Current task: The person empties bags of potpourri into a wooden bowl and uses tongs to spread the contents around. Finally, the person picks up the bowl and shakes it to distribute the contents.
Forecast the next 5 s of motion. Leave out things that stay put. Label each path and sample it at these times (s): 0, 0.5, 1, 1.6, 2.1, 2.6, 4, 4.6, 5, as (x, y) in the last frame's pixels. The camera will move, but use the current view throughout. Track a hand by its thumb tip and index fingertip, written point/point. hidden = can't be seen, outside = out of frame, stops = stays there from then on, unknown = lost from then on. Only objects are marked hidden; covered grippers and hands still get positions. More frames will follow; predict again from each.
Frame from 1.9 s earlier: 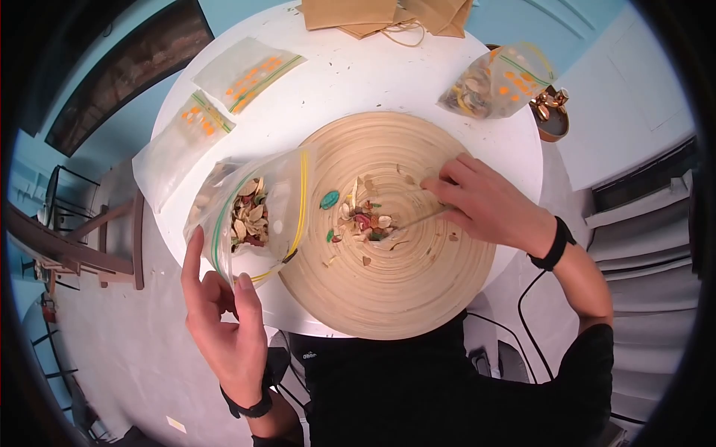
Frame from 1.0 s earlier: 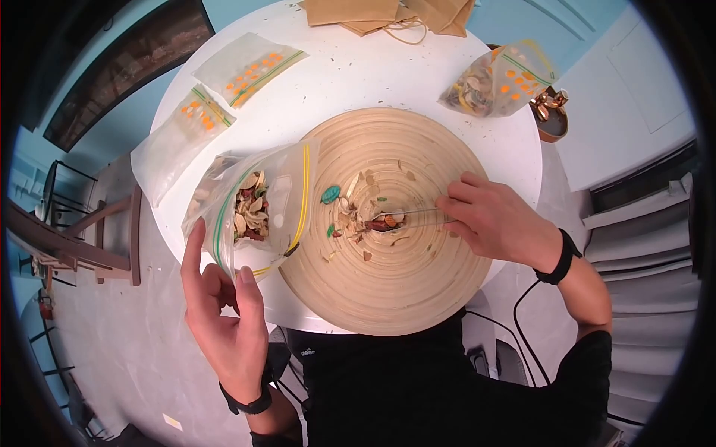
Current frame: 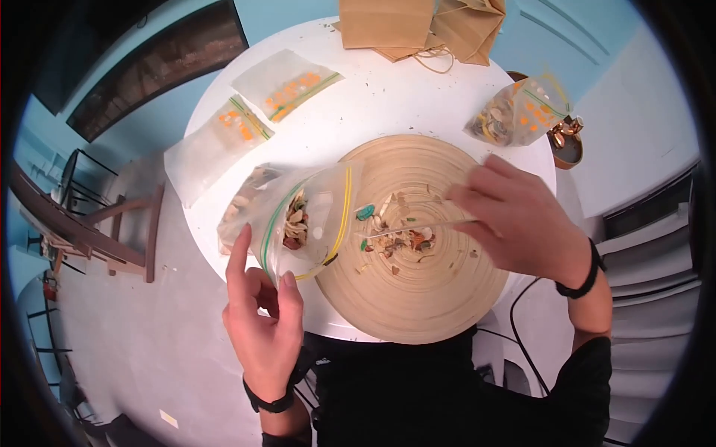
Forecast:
metal tongs: (420, 219) (445, 234) (394, 198) (443, 247) (436, 239) (446, 241) (465, 238) (446, 221) (456, 219)
open zip bag of potpourri with green and yellow seal: (290, 220) (295, 217) (295, 214) (296, 218) (297, 217) (298, 217) (297, 212) (297, 206) (299, 205)
right hand: (465, 230)/(457, 213) (480, 245)/(480, 236) (439, 198)/(439, 197) (460, 265)/(458, 244) (459, 264)/(461, 243) (467, 263)/(470, 248) (500, 243)/(489, 222) (484, 234)/(474, 221) (493, 237)/(487, 225)

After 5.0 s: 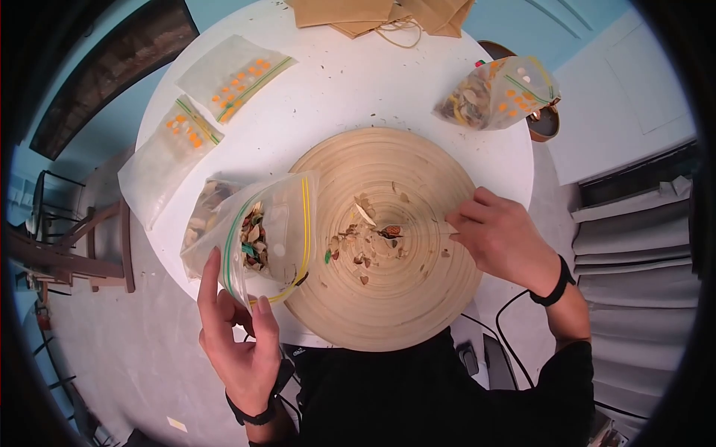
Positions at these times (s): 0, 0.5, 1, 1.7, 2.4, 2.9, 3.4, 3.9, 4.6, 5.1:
metal tongs: (425, 226) (298, 247) (429, 248) (520, 209) (508, 209) stops
round shallow wooden bowl: (378, 238) (378, 238) (378, 238) (378, 238) (374, 236) (409, 234) (450, 189) (460, 198) (478, 187) (501, 173)
open zip bag of potpourri with green and yellow seal: (251, 235) (241, 236) (228, 226) (244, 232) (254, 225) (170, 240) (178, 235) (165, 206) (180, 179) (274, 197)
small pile of loose potpourri: (368, 239) (363, 240) (363, 240) (363, 240) (363, 240) (390, 248) (432, 199) (419, 223) (423, 220) (441, 201)
left hand: (257, 299)/(211, 253) (260, 300)/(207, 248) (205, 284)/(160, 240) (218, 300)/(172, 255) (209, 229)/(194, 210) (92, 255)/(103, 247) (86, 231)/(104, 232) (79, 172)/(95, 180) (111, 149)/(114, 166) (246, 159)/(230, 148)
right hand: (466, 240)/(460, 229) (387, 238)/(380, 226) (471, 266)/(468, 248) (516, 244)/(530, 216) (477, 270)/(470, 257) (496, 287)/(478, 280) (537, 263)/(520, 250) (543, 255)/(524, 243) (571, 244)/(554, 235) (601, 236)/(579, 227)

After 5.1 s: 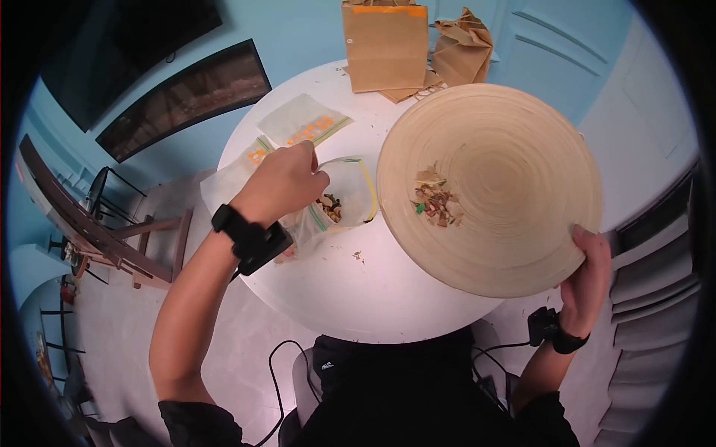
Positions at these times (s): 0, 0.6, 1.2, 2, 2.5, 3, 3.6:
round shallow wooden bowl: (490, 190) (491, 115) (463, 80) (418, 53) (479, 81) (481, 219) (405, 229)
open zip bag of potpourri with green and yellow seal: (331, 203) (353, 202) (351, 198) (347, 192) (346, 188) (299, 171) (302, 160)
small pile of loose potpourri: (436, 201) (432, 146) hidden hidden hidden hidden hidden
left hand: (316, 174)/(306, 168) (343, 148)/(332, 134) (337, 141)/(329, 129) (322, 139)/(321, 139) (316, 136)/(315, 143) (255, 123)/(262, 127) (270, 114)/(272, 119)
right hand: (581, 227)/(563, 226) (583, 111)/(571, 132) (538, 25)/(543, 51) (502, 3)/(531, 72) (583, 83)/(567, 106) (557, 253)/(541, 254) (474, 252)/(458, 260)

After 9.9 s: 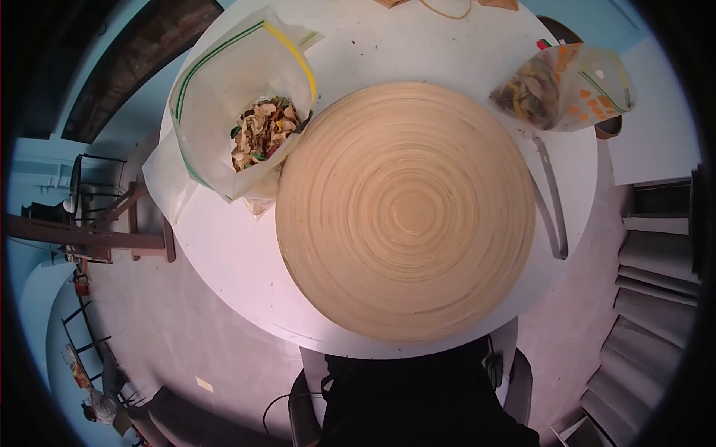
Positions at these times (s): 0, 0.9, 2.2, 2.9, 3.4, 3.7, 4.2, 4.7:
right hand: (458, 329)/(459, 319) (456, 333)/(457, 325) (457, 342)/(458, 336) (461, 347)/(462, 341) (462, 356)/(462, 351) (461, 367)/(462, 362) (467, 392)/(468, 387) (580, 318)/(583, 310)

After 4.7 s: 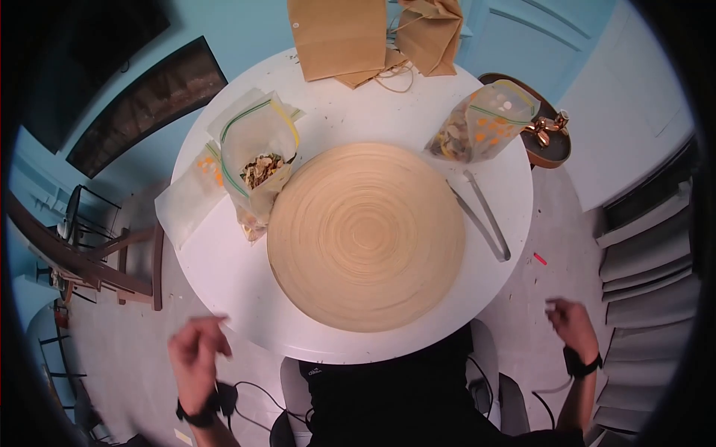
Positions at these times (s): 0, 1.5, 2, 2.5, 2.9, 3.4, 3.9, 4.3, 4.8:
left hand: (211, 326)/(224, 321) (270, 402)/(277, 390) (344, 437)/(351, 429) (346, 438)/(352, 432) (345, 444)/(348, 438) (332, 440)/(327, 438) (238, 364)/(242, 364) (210, 283)/(216, 278) (242, 248)/(214, 196)
right hand: (548, 314)/(549, 307) (520, 327)/(517, 327) (466, 389)/(461, 386) (450, 389)/(447, 384) (448, 390)/(443, 383) (450, 390)/(445, 381) (549, 280)/(544, 274) (543, 241)/(539, 229) (501, 266)/(517, 233)

